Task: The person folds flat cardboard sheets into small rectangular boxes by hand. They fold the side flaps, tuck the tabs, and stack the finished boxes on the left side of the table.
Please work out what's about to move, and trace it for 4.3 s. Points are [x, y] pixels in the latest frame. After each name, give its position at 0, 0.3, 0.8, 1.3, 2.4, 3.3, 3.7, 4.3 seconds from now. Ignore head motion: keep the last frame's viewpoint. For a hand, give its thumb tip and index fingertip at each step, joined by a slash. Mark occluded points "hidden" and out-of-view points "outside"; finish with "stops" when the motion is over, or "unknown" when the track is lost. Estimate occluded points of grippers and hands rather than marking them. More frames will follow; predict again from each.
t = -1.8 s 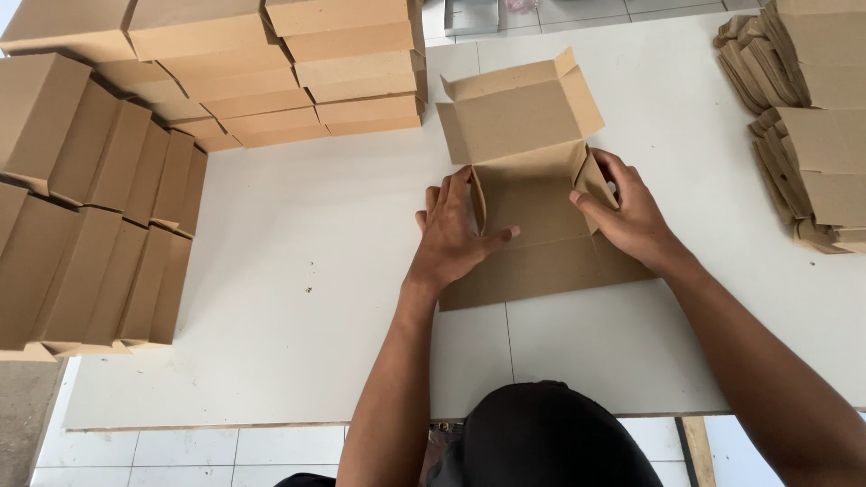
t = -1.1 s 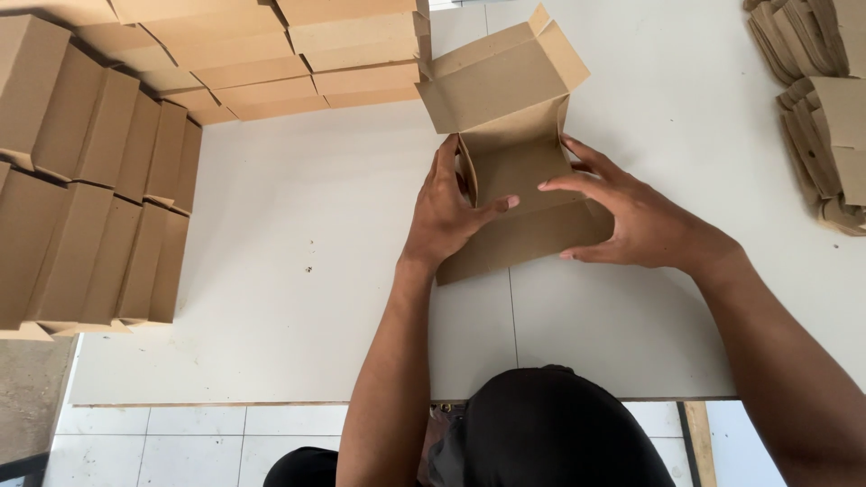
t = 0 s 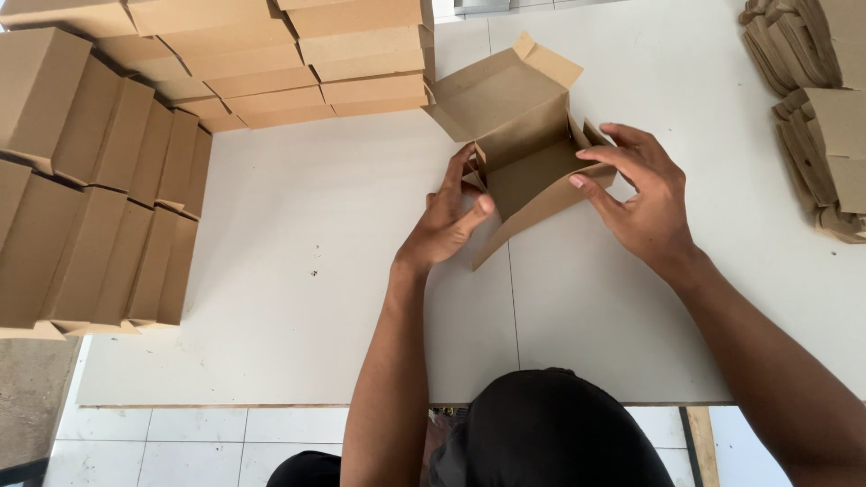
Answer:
brown cardboard folding box: [525, 156] [530, 150] [532, 145] [528, 146] [522, 144] [522, 178] [522, 158] [524, 157]
left hand: [512, 203]/[474, 144] [522, 269]/[477, 150] [517, 265]/[478, 144] [490, 201]/[469, 128] [462, 171]/[469, 142] [478, 218]/[476, 136] [465, 173]/[455, 137] [520, 201]/[483, 130]
right hand: [572, 179]/[586, 153] [585, 168]/[597, 146] [588, 163]/[603, 140] [610, 162]/[593, 158] [584, 193]/[596, 119] [579, 199]/[580, 158] [568, 199]/[584, 157] [555, 220]/[575, 165]

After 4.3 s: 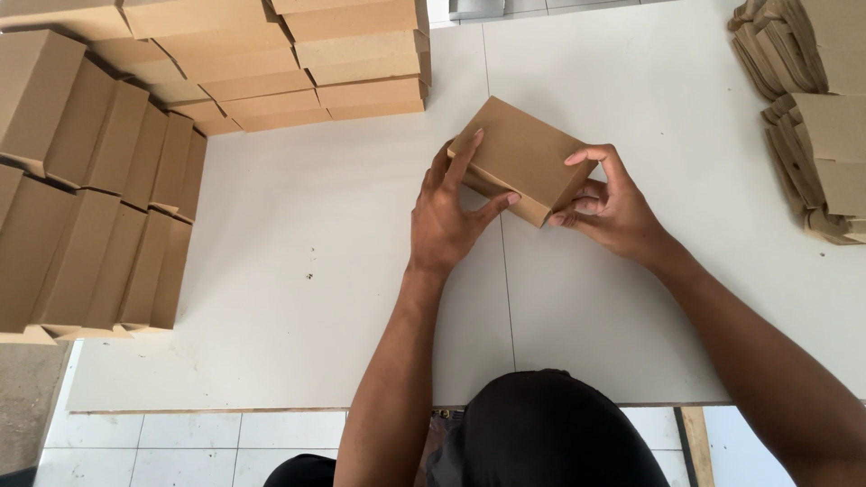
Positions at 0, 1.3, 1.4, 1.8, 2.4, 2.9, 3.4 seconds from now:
brown cardboard folding box: [521, 158] [524, 187] [523, 187] stops
left hand: [517, 201]/[480, 132] [473, 228]/[485, 182] [475, 231]/[488, 186] [478, 231]/[494, 198] [478, 235]/[497, 201] [475, 225]/[492, 190] [474, 229]/[487, 198]
right hand: [552, 221]/[571, 166] [580, 227]/[560, 168] [578, 227]/[558, 167] [574, 222]/[557, 182] [575, 229]/[556, 181] [565, 223]/[550, 177] [573, 228]/[558, 179]

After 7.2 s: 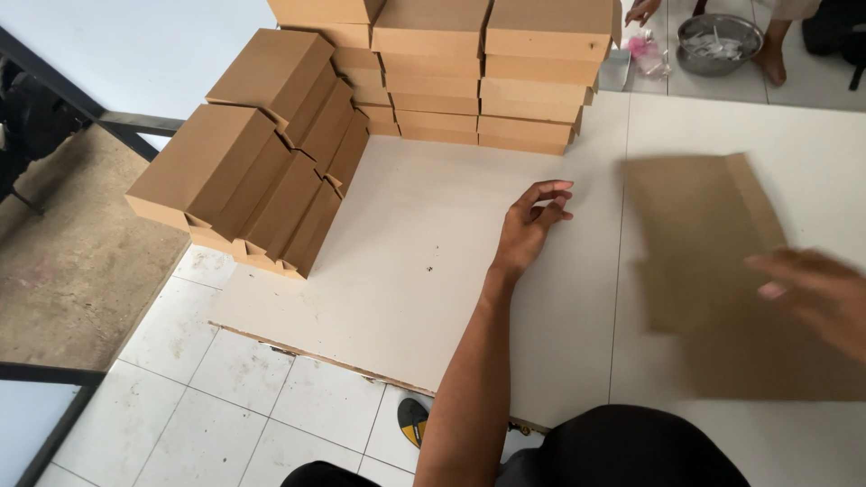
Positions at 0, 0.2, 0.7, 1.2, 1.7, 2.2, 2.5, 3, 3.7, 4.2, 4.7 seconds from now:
brown cardboard folding box: [717, 277] [674, 274] [635, 276] [647, 279] [636, 284] [642, 284] [637, 276] [629, 277] [628, 278] [638, 279] [631, 275]
left hand: [559, 200]/[569, 187] [555, 208]/[566, 189] [571, 225]/[596, 212] [597, 242]/[615, 225] [594, 227]/[605, 219] [601, 236]/[610, 225] [595, 228]/[606, 222] [589, 232]/[602, 222] [590, 231]/[603, 221] [591, 230]/[603, 222] [581, 232]/[594, 210]
right hand: [749, 304]/[729, 272] [691, 316]/[680, 273] [621, 312]/[604, 274] [646, 177]/[660, 161] [601, 201]/[597, 179] [651, 213]/[655, 177] [663, 223]/[669, 220] [614, 192]/[589, 152] [582, 161]/[589, 153] [698, 175]/[715, 174] [644, 194]/[653, 173]

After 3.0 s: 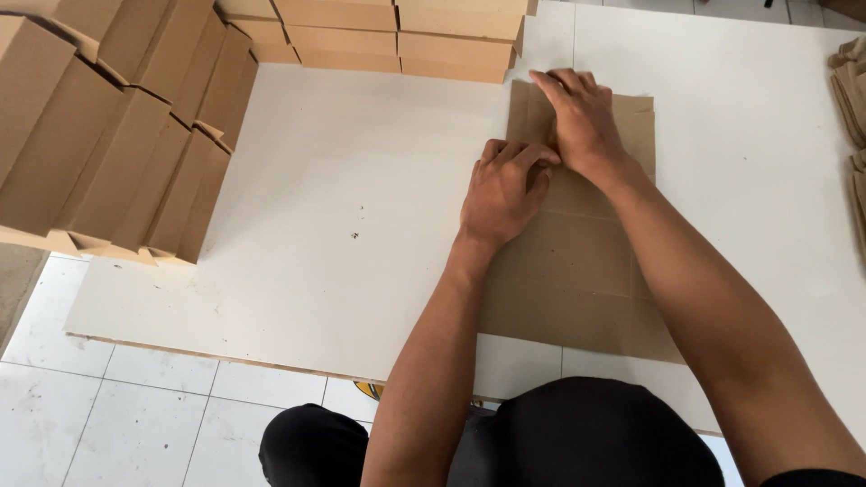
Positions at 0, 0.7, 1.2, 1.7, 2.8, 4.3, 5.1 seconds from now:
brown cardboard folding box: [582, 223] [581, 226] [590, 223] [585, 221] [581, 223] [599, 219] [602, 207]
left hand: [540, 175]/[554, 162] [541, 174]/[555, 161] [542, 173]/[556, 162] [531, 176]/[545, 148] [572, 190]/[558, 179] [563, 236]/[563, 200] [544, 261]/[515, 209]
right hand: [564, 124]/[536, 75] [529, 87]/[538, 77] [652, 101]/[669, 99] [598, 126]/[608, 99] [592, 177]/[600, 168] [599, 266]/[596, 206] [642, 242]/[678, 183]

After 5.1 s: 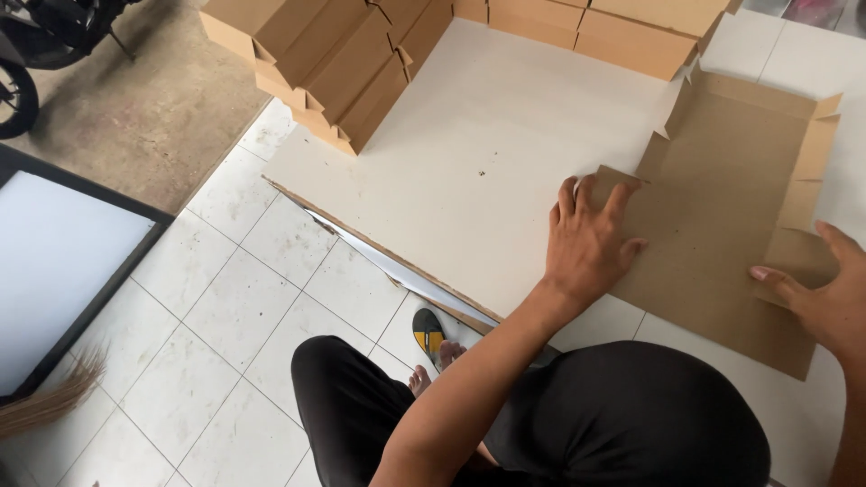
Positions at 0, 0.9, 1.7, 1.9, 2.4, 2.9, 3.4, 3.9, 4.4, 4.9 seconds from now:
brown cardboard folding box: [724, 216] [731, 215] [734, 209] [741, 206] [731, 193] [772, 213] [785, 201] [771, 237] [768, 222] [757, 209]
left hand: [642, 248]/[632, 187] [659, 280]/[666, 280] [642, 309]/[659, 250] [651, 289]/[675, 243] [660, 257]/[689, 226] [673, 268]/[699, 222] [657, 235]/[702, 233] [638, 241]/[640, 206] [690, 247]/[665, 208] [660, 242]/[692, 188]
right hand: [756, 267]/[827, 223] [702, 360]/[711, 302] [714, 370]/[699, 338] [767, 331]/[764, 314] [717, 284]/[711, 254] [818, 378]/outside [790, 302]/[784, 292] [825, 335]/outside [811, 289]/[851, 322] [795, 267]/[824, 226]

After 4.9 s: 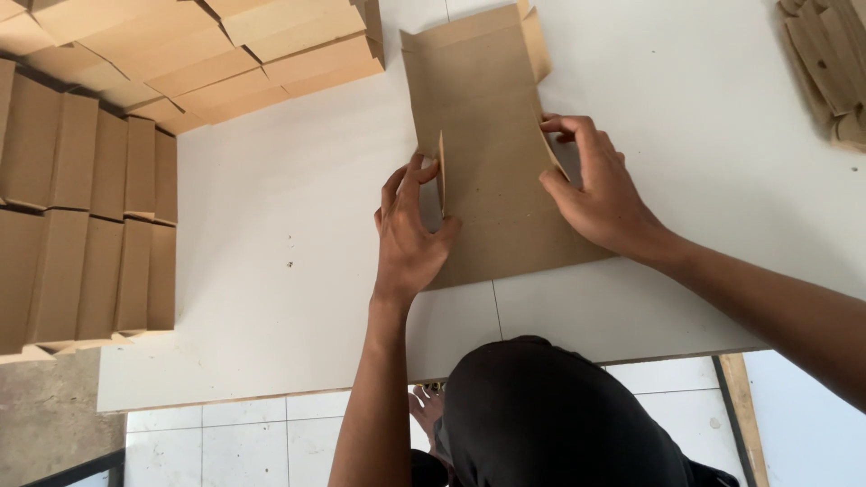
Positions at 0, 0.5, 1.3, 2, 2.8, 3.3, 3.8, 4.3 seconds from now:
brown cardboard folding box: [490, 156] [487, 146] [495, 134] [491, 156] [466, 147] [454, 149] [445, 140] [445, 138]
left hand: [446, 232]/[438, 168] [452, 180]/[422, 125] [467, 188]/[403, 102] [467, 185]/[393, 103] [481, 233]/[436, 151] [477, 232]/[426, 158] [383, 170]/[420, 144] [414, 173]/[417, 140]
right hand: [549, 183]/[543, 134] [559, 154]/[542, 107] [562, 139]/[560, 87] [560, 149]/[550, 93] [516, 221]/[511, 140] [528, 255]/[490, 189] [528, 166]/[546, 125] [534, 155]/[537, 127]

